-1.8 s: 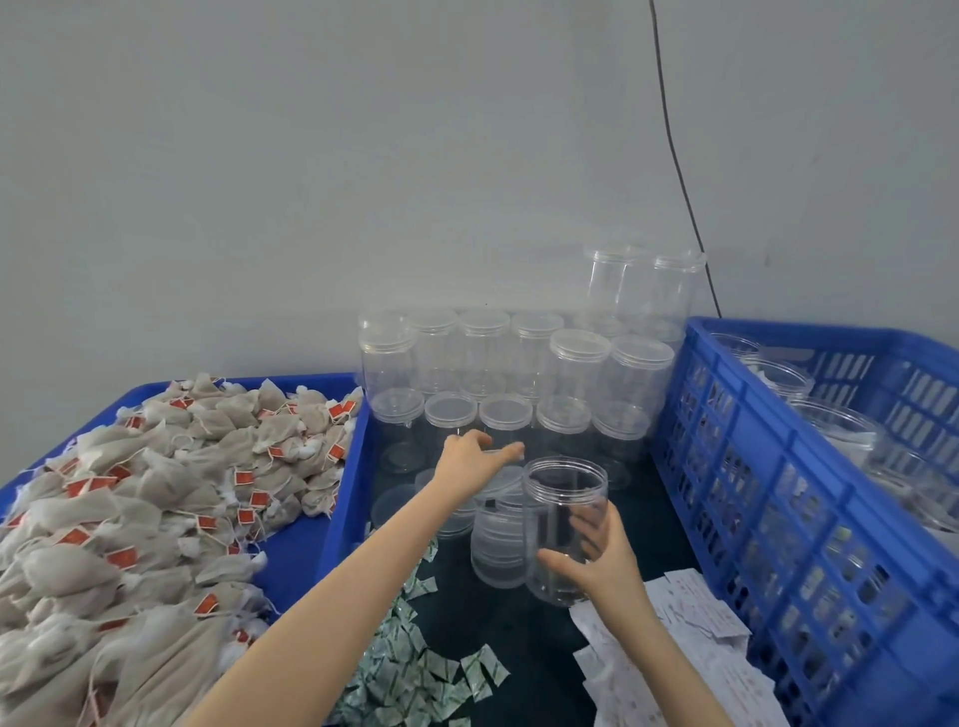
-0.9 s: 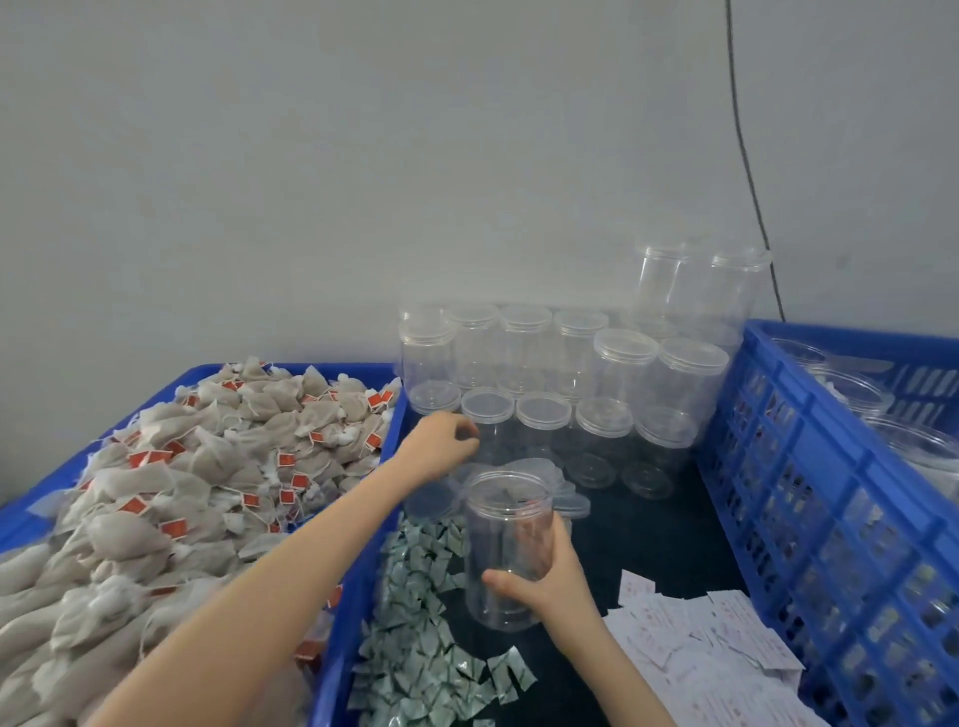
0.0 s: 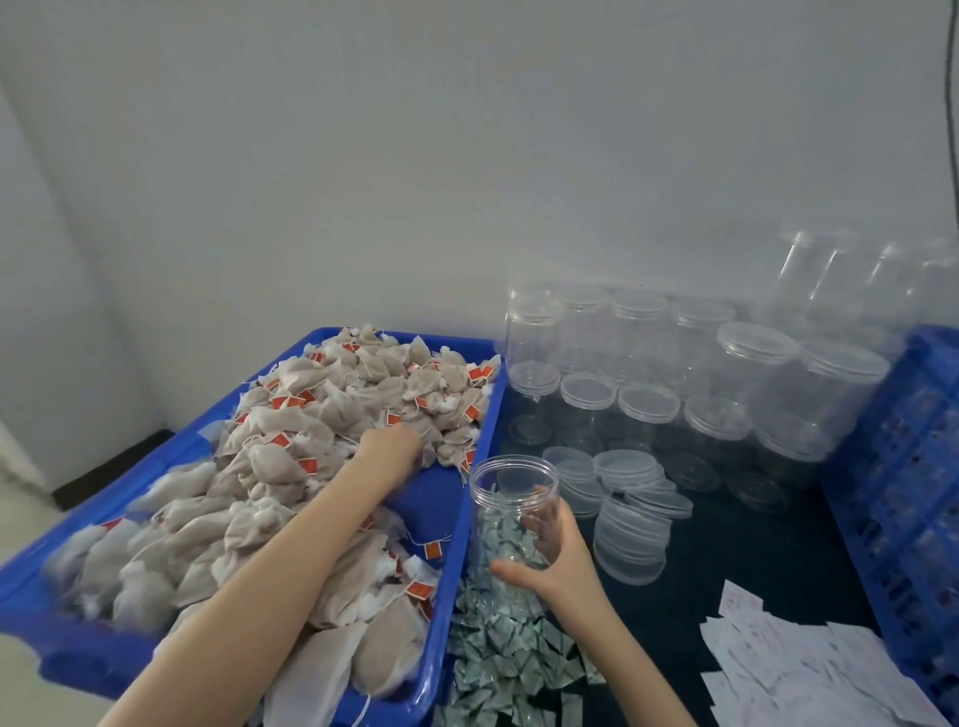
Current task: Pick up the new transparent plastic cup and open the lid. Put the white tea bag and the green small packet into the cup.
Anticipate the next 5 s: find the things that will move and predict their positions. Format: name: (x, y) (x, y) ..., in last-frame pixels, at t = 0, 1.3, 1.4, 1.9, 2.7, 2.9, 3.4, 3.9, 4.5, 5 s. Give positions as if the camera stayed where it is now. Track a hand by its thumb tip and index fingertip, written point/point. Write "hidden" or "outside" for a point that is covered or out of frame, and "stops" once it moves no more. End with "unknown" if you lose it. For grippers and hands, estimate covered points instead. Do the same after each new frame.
white tea bag with red tag: (405, 454) (499, 528) (499, 528) (498, 534) (503, 540) (501, 544) hidden hidden hidden hidden
white tea bag with red tag: hidden (402, 519) (409, 511) (460, 383) (517, 531) (514, 536) (514, 541) (517, 544) (515, 542) hidden
white tea bag with red tag: hidden hidden hidden hidden hidden hidden (397, 506) (410, 472) (519, 465) (527, 509)
left hand: (406, 465)/(412, 459) (405, 530)/(407, 507) (414, 509)/(416, 495) (465, 375)/(463, 356) (491, 435)/(509, 431) (417, 502)/(419, 480) (410, 533)/(390, 517) (424, 438)/(435, 430) (531, 430)/(544, 424) (500, 431)/(518, 417)

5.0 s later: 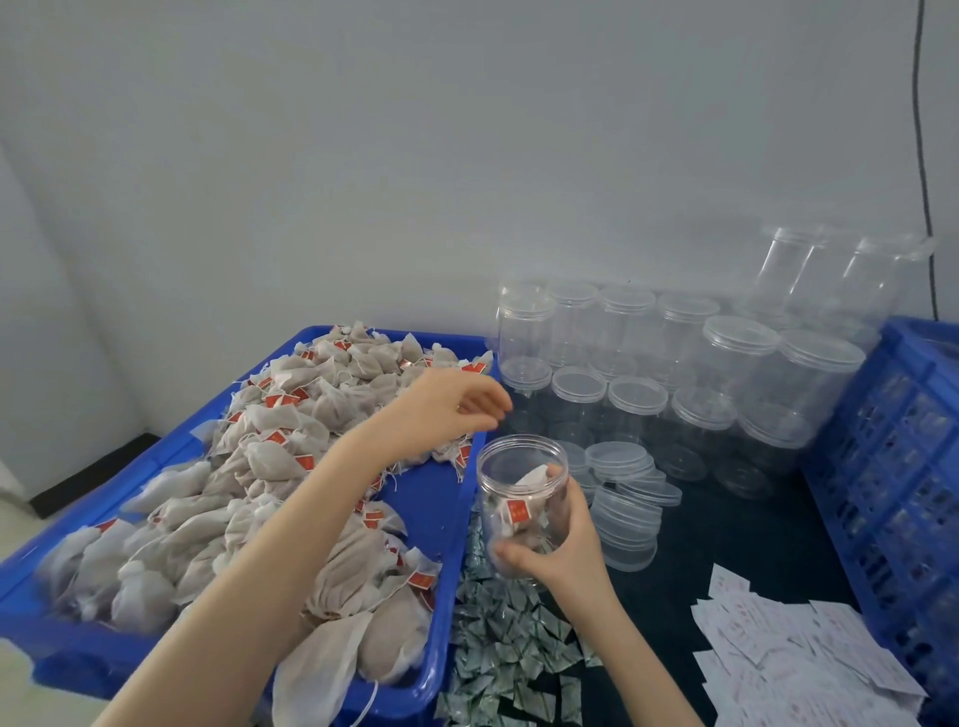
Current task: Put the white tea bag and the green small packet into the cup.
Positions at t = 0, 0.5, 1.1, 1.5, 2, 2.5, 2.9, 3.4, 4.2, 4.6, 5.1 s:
clear plastic cup: (523, 505) (513, 514) (510, 519) (510, 521) (513, 527) (514, 524) (520, 524) (519, 528) (537, 533) (550, 534) (627, 537)
white tea bag with red tag: (524, 499) (518, 509) (516, 512) (517, 518) (513, 525) hidden hidden hidden hidden hidden hidden
white tea bag with red tag: hidden (396, 523) (425, 446) (494, 410) (529, 472) (523, 514) (531, 514) (531, 515) hidden hidden hidden
white tea bag with red tag: hidden hidden hidden hidden hidden hidden (350, 458) (421, 446) (545, 497) (559, 523) (634, 539)
left hand: (497, 424)/(514, 409) (387, 513)/(388, 500) (441, 429)/(433, 426) (491, 414)/(482, 400) (526, 468)/(520, 461) (389, 443)/(396, 423) (342, 456)/(351, 435) (409, 409)/(419, 418) (542, 476)/(544, 507) (556, 496)/(529, 551) (550, 557)/(552, 529)
right hand: (489, 555)/(531, 467) (484, 566)/(523, 478) (474, 572)/(525, 480) (474, 577)/(520, 487) (476, 569)/(523, 488) (480, 577)/(526, 489) (483, 577)/(532, 489) (485, 582)/(532, 490) (500, 574)/(545, 494) (508, 579)/(562, 493) (587, 576)/(637, 499)

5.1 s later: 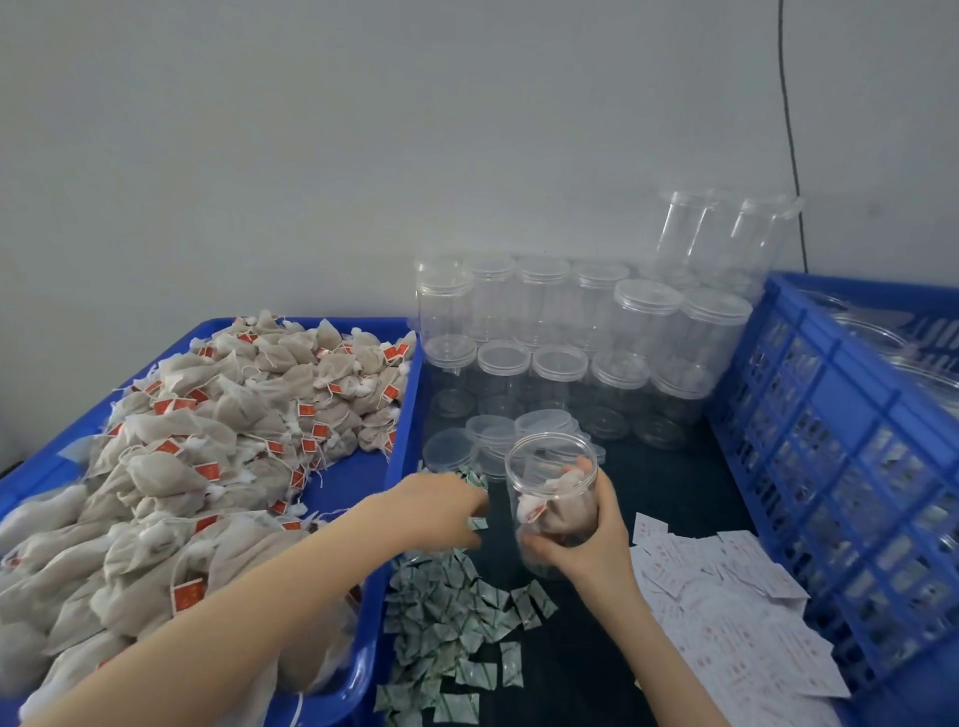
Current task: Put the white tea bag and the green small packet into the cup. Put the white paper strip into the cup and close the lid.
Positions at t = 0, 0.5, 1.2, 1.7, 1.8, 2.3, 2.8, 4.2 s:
clear plastic cup: (553, 501) (577, 496) (588, 504) (638, 509) (654, 509) (734, 504) (742, 502) (705, 468)
white tea bag with red tag: (560, 502) (588, 498) (600, 503) (650, 514) (668, 516) (748, 516) (756, 514) hidden
small green packet: (477, 523) (494, 546) (567, 440) hidden hidden hidden hidden hidden
white paper strip: hidden hidden hidden hidden hidden (658, 583) (663, 553) (713, 476)
left hand: (482, 531)/(484, 503) (485, 539)/(489, 527) (599, 457)/(592, 448) (625, 421)/(638, 424) (605, 420)/(616, 424) (676, 564)/(665, 551) (658, 590)/(643, 580) (710, 487)/(674, 389)
right hand: (518, 544)/(561, 464) (544, 549)/(588, 460) (555, 552)/(599, 467) (596, 562)/(647, 478) (615, 559)/(667, 479) (684, 548)/(753, 477) (693, 544)/(760, 474) (658, 503)/(715, 438)

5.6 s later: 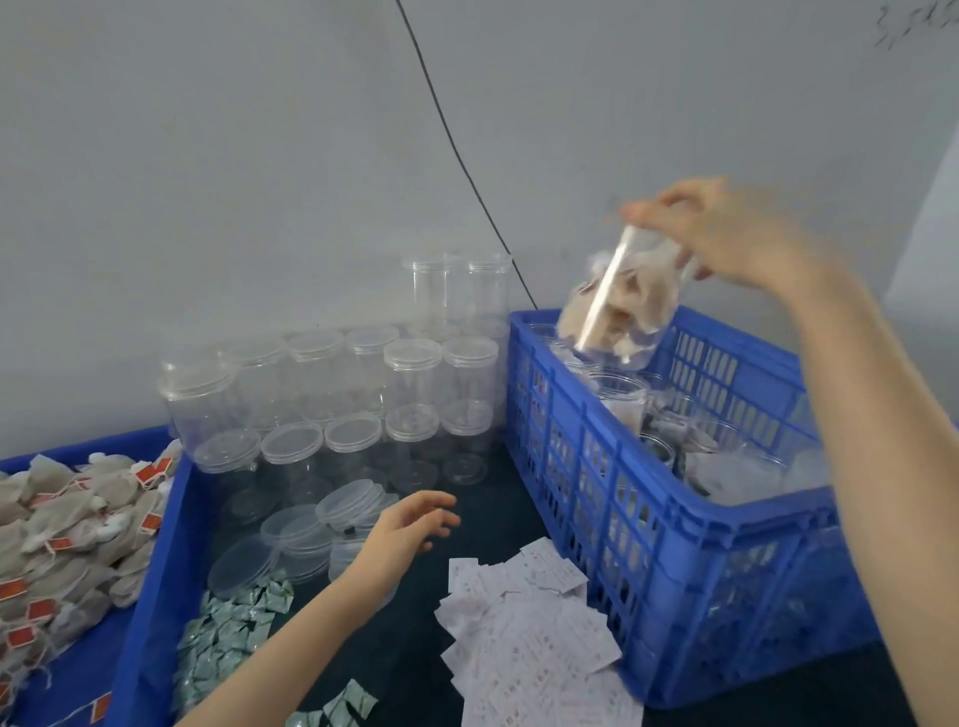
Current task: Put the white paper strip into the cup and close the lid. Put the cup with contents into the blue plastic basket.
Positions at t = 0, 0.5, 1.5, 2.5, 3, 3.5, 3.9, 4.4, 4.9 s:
clear plastic cup: (626, 297) (716, 323) (660, 410) (664, 410) (663, 402) stops
clear plastic cup: (412, 390) (412, 390) (412, 390) (412, 390) (412, 390) (409, 378) (407, 382) (372, 386) (345, 487)
clear plastic lid: (412, 352) (412, 352) (412, 352) (412, 352) (412, 352) (407, 351) (405, 353) (359, 340) (324, 439)
left hand: (440, 515)/(455, 506) (455, 539)/(470, 533) (456, 551)/(472, 547) (461, 551)/(478, 548) (428, 499)/(440, 480) (425, 397)/(368, 366) (415, 394)/(373, 374) (363, 386)/(337, 370) (341, 442)/(346, 396)
right hand: (605, 203)/(632, 226) (692, 272)/(733, 287) (652, 387)/(649, 361) (659, 390)/(670, 341) (522, 295)/(524, 257) (409, 388)/(409, 349) (401, 378)/(398, 347) (338, 379)/(403, 348) (315, 519)/(321, 454)

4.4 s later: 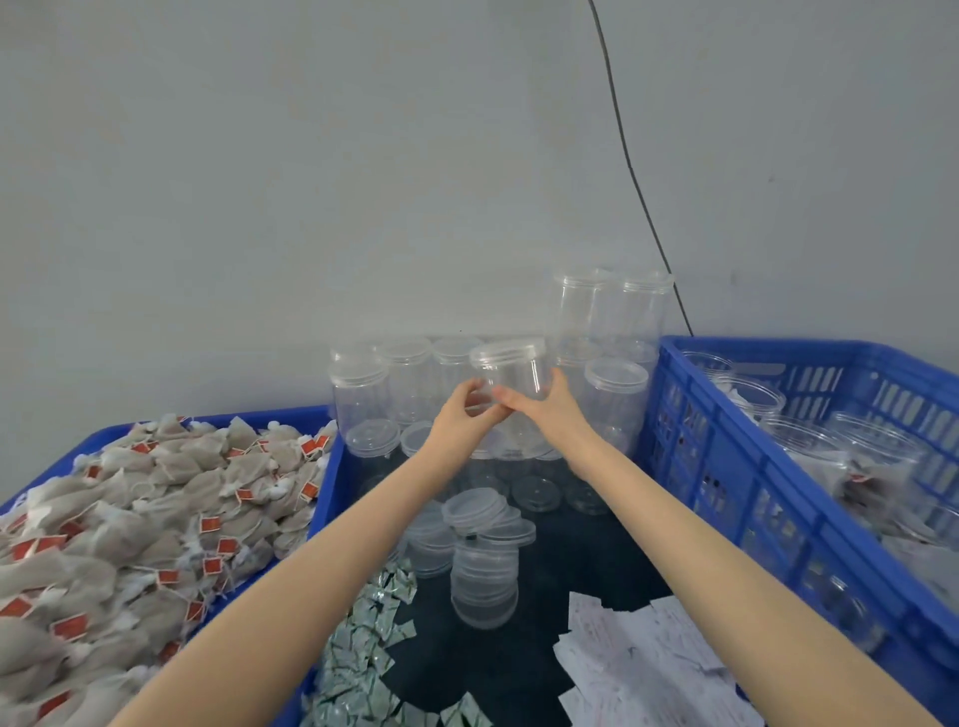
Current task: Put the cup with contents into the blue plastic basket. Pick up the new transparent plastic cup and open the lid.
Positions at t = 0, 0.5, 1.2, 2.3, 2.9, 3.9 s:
clear plastic cup: (514, 399) (482, 499) (479, 534) (505, 526) (498, 541) (509, 574)
clear plastic lid: (508, 352) (471, 451) (476, 493) (505, 481) (495, 497) (500, 538)
left hand: (511, 400)/(483, 379) (494, 457)/(497, 409) (468, 453)/(491, 464) (550, 485)/(487, 436) (540, 501)/(496, 446) (534, 538)/(499, 464)
right hand: (488, 390)/(549, 365) (458, 528)/(465, 461) (432, 549)/(477, 502) (469, 538)/(515, 499) (471, 571)/(512, 503) (481, 612)/(516, 534)

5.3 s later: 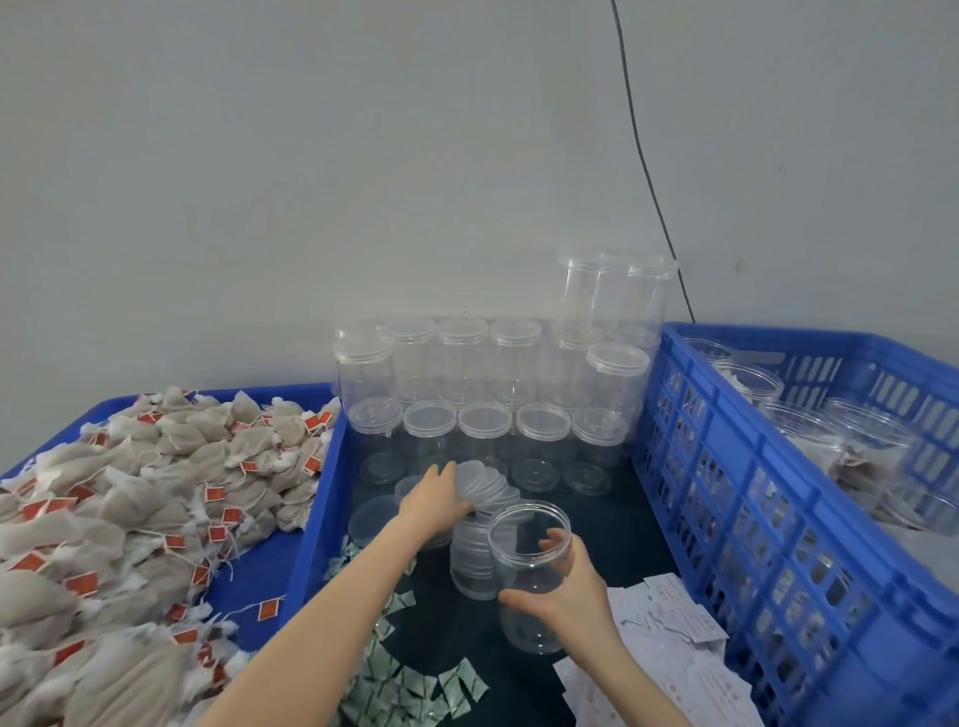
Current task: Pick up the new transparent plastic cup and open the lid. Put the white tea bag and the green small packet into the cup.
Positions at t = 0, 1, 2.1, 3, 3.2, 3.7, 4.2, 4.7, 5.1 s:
clear plastic cup: (532, 577) (377, 612) (364, 595) (355, 570) (355, 568) (350, 565) (350, 558) (362, 551) (363, 552)
clear plastic lid: (468, 481) (433, 482) stops
white tea bag with red tag: hidden (248, 522) (284, 506) (351, 593) (351, 591) (346, 586) (342, 578) hidden hidden
white tea bag with red tag: hidden hidden hidden hidden (162, 473) (232, 473) (357, 492) (355, 565) (353, 568)
left hand: (470, 502)/(451, 463) (241, 538)/(255, 518) (280, 499)/(279, 481) (313, 477)/(330, 464) (168, 500)/(176, 469) (220, 457)/(231, 455) (373, 467)/(381, 456) (283, 536)/(289, 513) (273, 571)/(256, 569)
right hand: (495, 598)/(539, 532) (335, 674)/(383, 578) (325, 642)/(374, 551) (319, 612)/(367, 526) (319, 612)/(367, 522) (311, 610)/(362, 520) (313, 597)/(359, 514) (321, 588)/(371, 508) (322, 591)/(372, 508)

